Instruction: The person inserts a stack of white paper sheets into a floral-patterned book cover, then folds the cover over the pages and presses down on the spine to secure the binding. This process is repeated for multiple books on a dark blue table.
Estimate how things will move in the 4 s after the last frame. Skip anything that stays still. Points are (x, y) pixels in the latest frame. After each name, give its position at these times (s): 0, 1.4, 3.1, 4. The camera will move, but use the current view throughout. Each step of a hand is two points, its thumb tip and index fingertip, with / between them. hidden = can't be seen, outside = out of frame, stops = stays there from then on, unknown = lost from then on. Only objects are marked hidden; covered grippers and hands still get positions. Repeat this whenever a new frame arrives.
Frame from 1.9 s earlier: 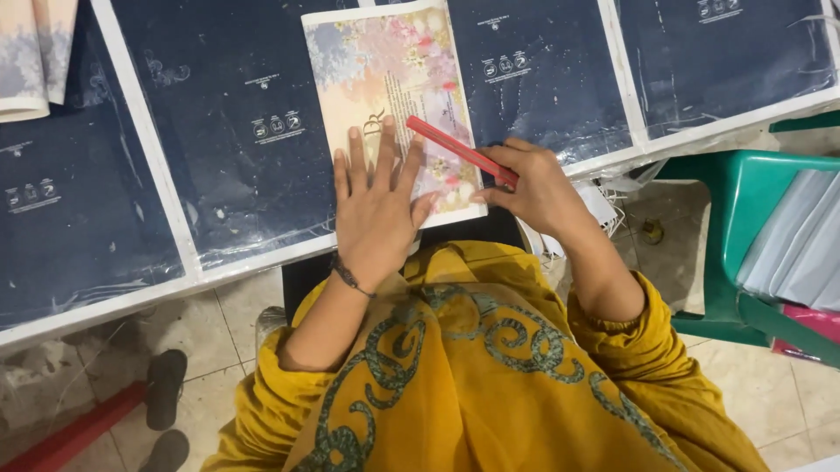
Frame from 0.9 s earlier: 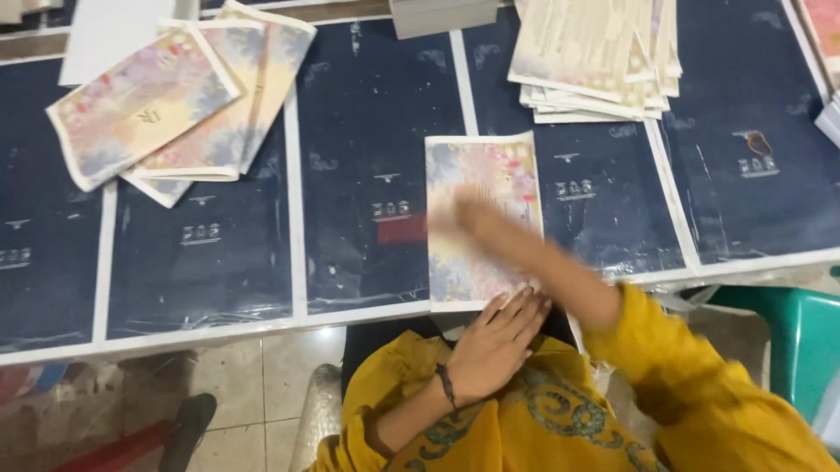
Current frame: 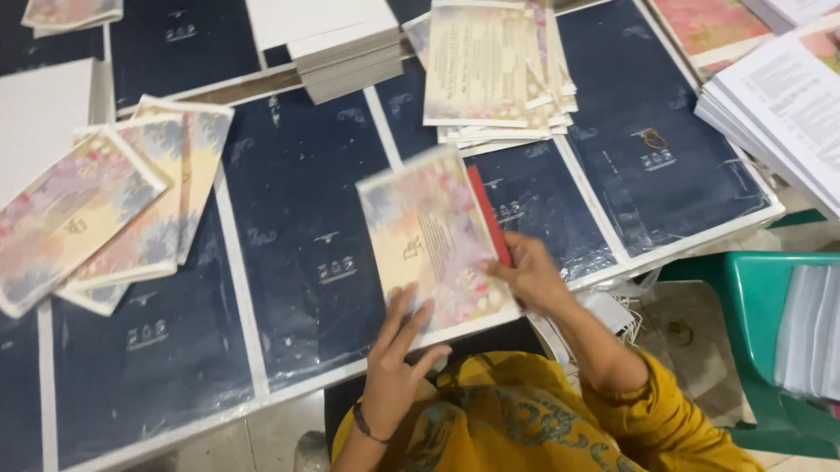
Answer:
red folding stick: (490, 216) outside outside outside
floral book cover: (437, 249) (497, 60) stops
left hand: (447, 349)/(430, 302) (454, 104)/(423, 84) (459, 107)/(440, 90) (465, 107)/(445, 90)
right hand: (479, 267)/(476, 248) (612, 10)/(631, 18) outside outside

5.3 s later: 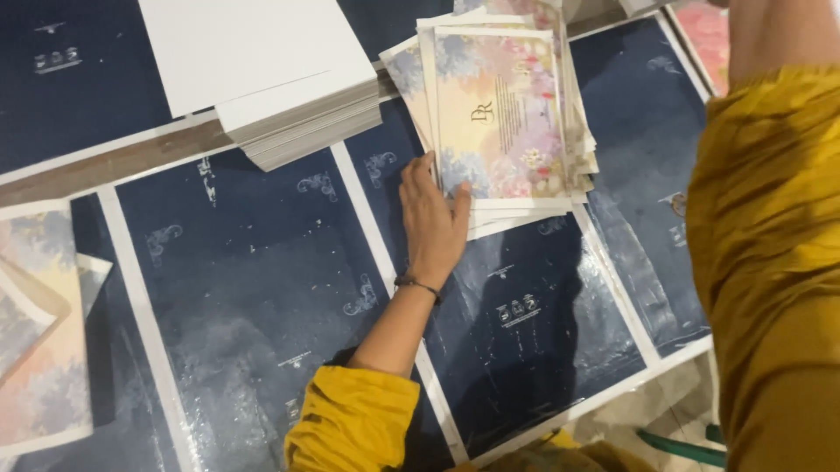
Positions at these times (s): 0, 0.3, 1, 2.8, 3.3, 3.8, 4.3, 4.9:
red folding stick: hidden hidden (821, 187) (772, 468) (527, 466) (524, 469) (556, 412) (816, 268)
floral book cover: (499, 115) (499, 121) (489, 141) stops
floral book cover: (46, 347) (46, 347) hidden (45, 269) (401, 434) (419, 459) (443, 437) (389, 426)
stack of white sheets: hidden hidden (758, 128) (717, 356) stops
left hand: (463, 186)/(433, 154) (464, 189)/(435, 156) (720, 104)/(699, 90) (48, 328)/(41, 300) outside/(333, 434) outside outside outside

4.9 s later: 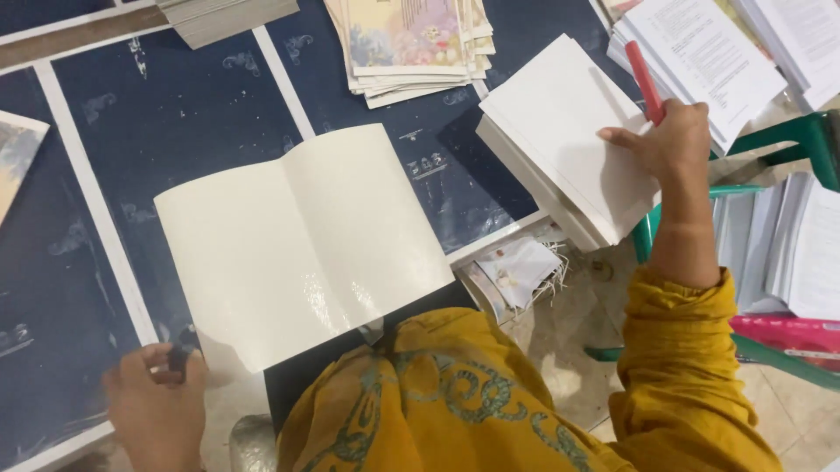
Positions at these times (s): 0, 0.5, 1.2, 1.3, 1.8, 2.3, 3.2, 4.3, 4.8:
red folding stick: (647, 89) (570, 124) (446, 180) (447, 180) (447, 181) (420, 186) (403, 232) (369, 164) (451, 112)
floral book cover: (304, 243) (304, 243) (245, 255) (246, 254) (249, 254) (249, 260) (333, 216) (329, 216) (365, 124)
white sheet: (577, 125) (499, 156) (369, 207) (370, 207) (373, 206) (366, 219) hidden hidden hidden
left hand: (195, 362)/(169, 354) (303, 305)/(304, 287) (343, 308)/(332, 287) (343, 308)/(333, 288) (335, 313)/(327, 288) (325, 387)/(328, 358) (386, 276)/(362, 230) (372, 303)/(370, 278) (285, 254)/(267, 221)

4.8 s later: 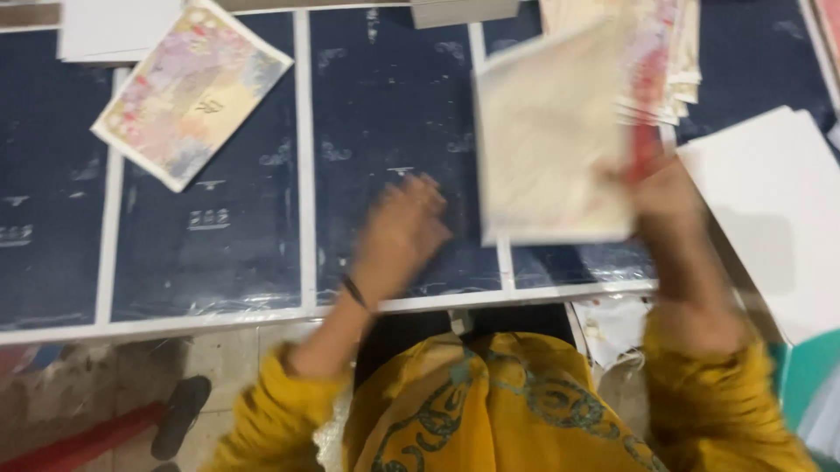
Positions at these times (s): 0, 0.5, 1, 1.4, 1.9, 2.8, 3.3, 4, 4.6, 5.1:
red folding stick: (642, 151) (688, 75) (594, 239) (562, 274) (564, 282) (581, 286) (569, 264) (799, 185) outside (713, 227)
floral book cover: (554, 138) (620, 61) (620, 61) (620, 61) (620, 61) (620, 61) (620, 61) (620, 61) (620, 61) hidden
floral book cover: (193, 94) (191, 90) (504, 204) (483, 217) (486, 221) (485, 216) (474, 216) (432, 218) stops
white sheet: hidden hidden hidden hidden hidden hidden hidden (792, 204) (780, 202) (580, 222)
left hand: (440, 230)/(438, 196) (223, 131)/(232, 115) (414, 214)/(440, 207) (536, 287)/(512, 280) (537, 333)/(517, 293) (537, 322)/(533, 302) (517, 305)/(521, 298) (337, 315)/(342, 289) (372, 284)/(370, 264) (489, 291)/(488, 263)
right hand: (630, 151)/(644, 151) (656, 110)/(668, 100) (600, 229)/(563, 228) (530, 283)/(527, 268) (531, 284)/(529, 277) (545, 289)/(543, 280) (544, 297)/(542, 271) (737, 219)/(777, 221) (825, 205)/outside (659, 235)/(677, 238)

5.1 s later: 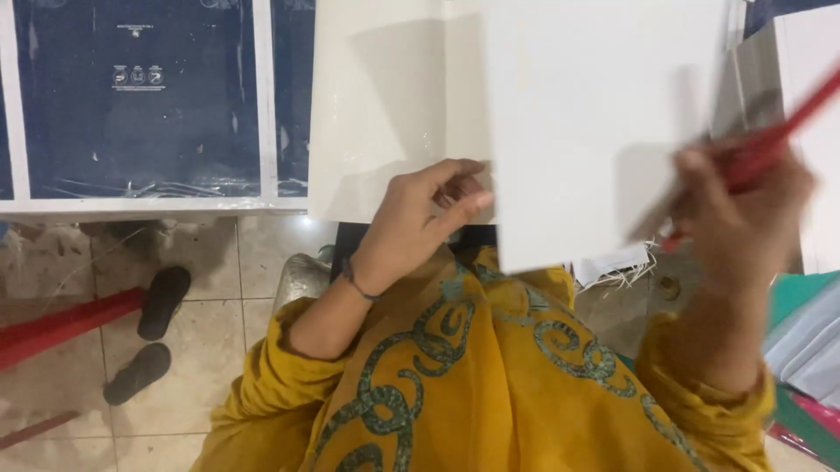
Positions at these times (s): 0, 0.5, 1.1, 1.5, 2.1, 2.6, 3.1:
red folding stick: (768, 142) (644, 125) (626, 130) (614, 129) (585, 110) (574, 98) (552, 166)
floral book cover: (407, 105) (380, 103) (375, 106) (365, 104) (356, 111) (364, 102) (478, 109)
white sheet: (604, 125) (529, 105) (521, 109) (513, 114) (505, 117) (504, 106) hidden
left hand: (483, 197)/(486, 164) (451, 198)/(449, 165) (444, 200)/(444, 172) (441, 199)/(442, 169) (444, 232)/(457, 218) (408, 185)/(415, 146) (529, 190)/(524, 136)
right hand: (696, 148)/(717, 153) (592, 137)/(611, 144) (587, 143)/(602, 142) (579, 146)/(593, 146) (561, 152)/(580, 148) (554, 147)/(572, 145) (539, 207)/(560, 164)

